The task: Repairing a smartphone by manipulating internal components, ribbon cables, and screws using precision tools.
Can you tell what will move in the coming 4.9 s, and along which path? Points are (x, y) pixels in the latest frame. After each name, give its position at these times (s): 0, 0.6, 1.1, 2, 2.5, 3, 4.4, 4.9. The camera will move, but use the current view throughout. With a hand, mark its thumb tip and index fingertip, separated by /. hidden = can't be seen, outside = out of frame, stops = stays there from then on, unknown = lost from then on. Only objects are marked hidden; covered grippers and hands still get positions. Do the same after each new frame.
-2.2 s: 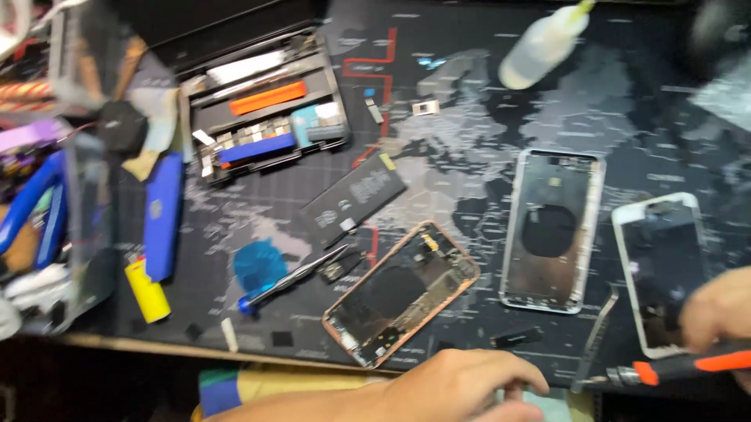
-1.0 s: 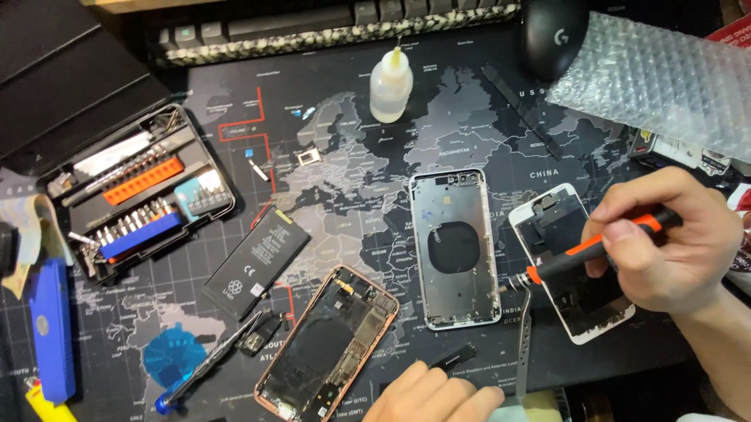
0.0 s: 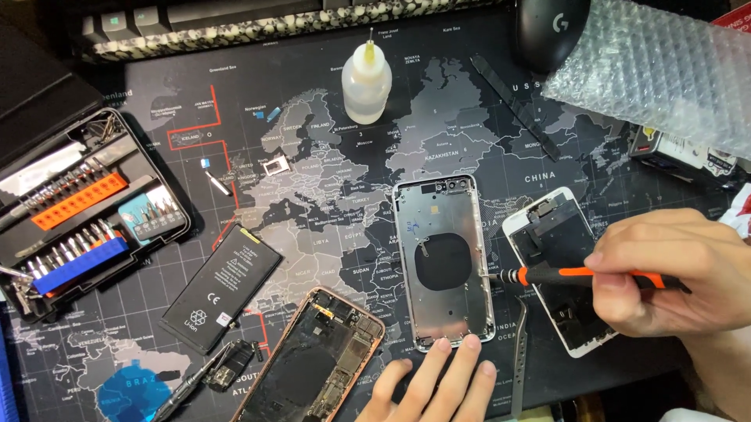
orange and black precision screwdriver: (583, 277) (592, 315) (563, 367) (565, 379) (564, 381) (563, 383) (569, 307) (569, 307)
left hand: (495, 399)/(490, 360) (466, 398)/(458, 359) (453, 385)/(455, 387) (453, 386)/(460, 385) (455, 388)/(462, 384) (454, 388)/(460, 376) (477, 399)/(468, 348) (479, 397)/(469, 348)
right hand: (603, 253)/(597, 254) (621, 298)/(624, 303) (593, 347)/(600, 363) (590, 366)/(594, 375) (583, 365)/(587, 369) (585, 373)/(585, 373) (583, 310)/(593, 304) (580, 317)/(592, 305)

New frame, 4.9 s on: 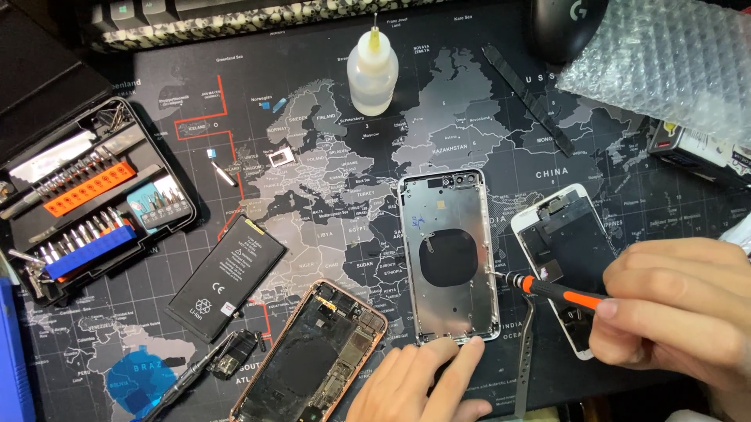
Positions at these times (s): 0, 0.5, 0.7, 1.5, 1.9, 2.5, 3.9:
orange and black precision screwdriver: (583, 301) (589, 313) (586, 353) (579, 372) (589, 392) (578, 411) (577, 409)
left hand: (487, 391)/(478, 341) (484, 395)/(476, 344) (467, 373)/(465, 343) (467, 373)/(466, 375) (469, 377)/(468, 378) stops
right hand: (595, 312)/(608, 300) (598, 322)/(618, 317) (606, 351)/(651, 362) (613, 375)/(626, 372) (652, 401)/(569, 357) outside/(569, 392) outside/(581, 390)

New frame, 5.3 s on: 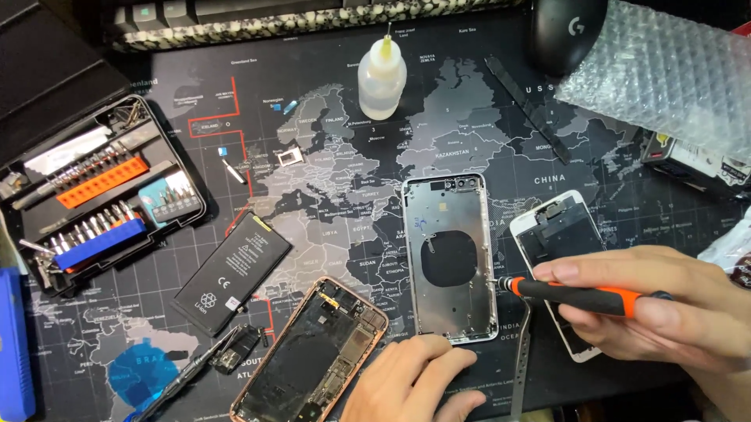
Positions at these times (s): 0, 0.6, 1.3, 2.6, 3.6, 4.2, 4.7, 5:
orange and black precision screwdriver: (583, 298) (575, 294) (576, 297) (573, 290) (575, 288) (629, 293) (631, 292) (606, 272)
left hand: (481, 389)/(470, 354) (482, 388)/(471, 353) (484, 389)/(472, 354) (485, 389)/(473, 350) (484, 388)/(472, 352) (469, 365)/(472, 354) (457, 353)/(467, 349) (482, 380)/(477, 354)
right hand: (577, 316)/(612, 292) (596, 306)/(570, 270) (563, 311)/(623, 306) (563, 308)/(616, 291) (564, 294)/(619, 291) (654, 273)/(594, 265) (668, 263)/(603, 267) (605, 268)/(583, 242)

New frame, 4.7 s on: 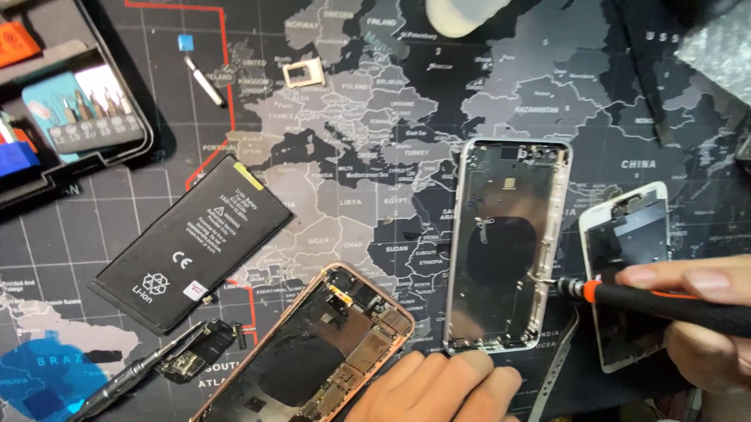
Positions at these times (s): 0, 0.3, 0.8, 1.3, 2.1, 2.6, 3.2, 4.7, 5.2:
orange and black precision screwdriver: (659, 304) (667, 291) (701, 228) (684, 230) (687, 228) (683, 226) (686, 228) (713, 287) (741, 339)
left hand: (511, 388)/(512, 374) (521, 409)/(511, 373) (593, 402)/(551, 336) (568, 373)/(545, 320) (576, 377)/(549, 317) (583, 383)/(552, 319) (580, 381)/(552, 319) outside/(572, 302) (575, 366)/(545, 337)
right hand: (713, 281)/(630, 272) (668, 286)/(643, 251) (682, 230)/outside (661, 235)/outside (671, 236)/outside (667, 236)/(750, 156) (666, 237)/outside (663, 297)/outside (696, 342)/outside

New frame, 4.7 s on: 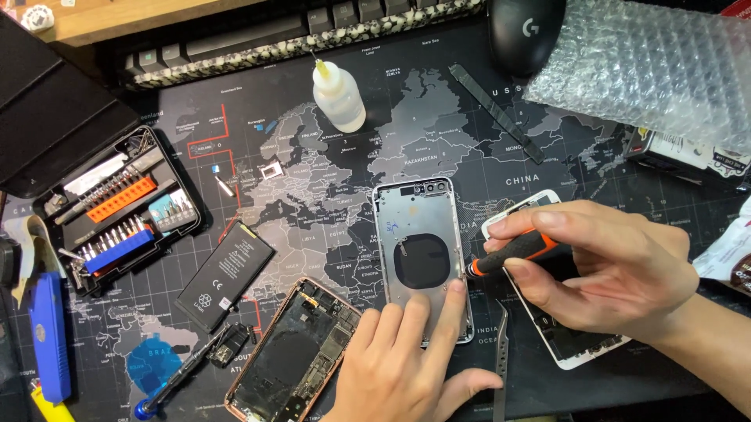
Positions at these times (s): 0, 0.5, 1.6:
orange and black precision screwdriver: (520, 249) (524, 279) (457, 317)
left hand: (502, 384)/(459, 282) (456, 329)/(437, 310) (449, 305)/(445, 282)
right hand: (508, 265)/(544, 216) (520, 293)/(563, 245) (470, 340)/(465, 321)

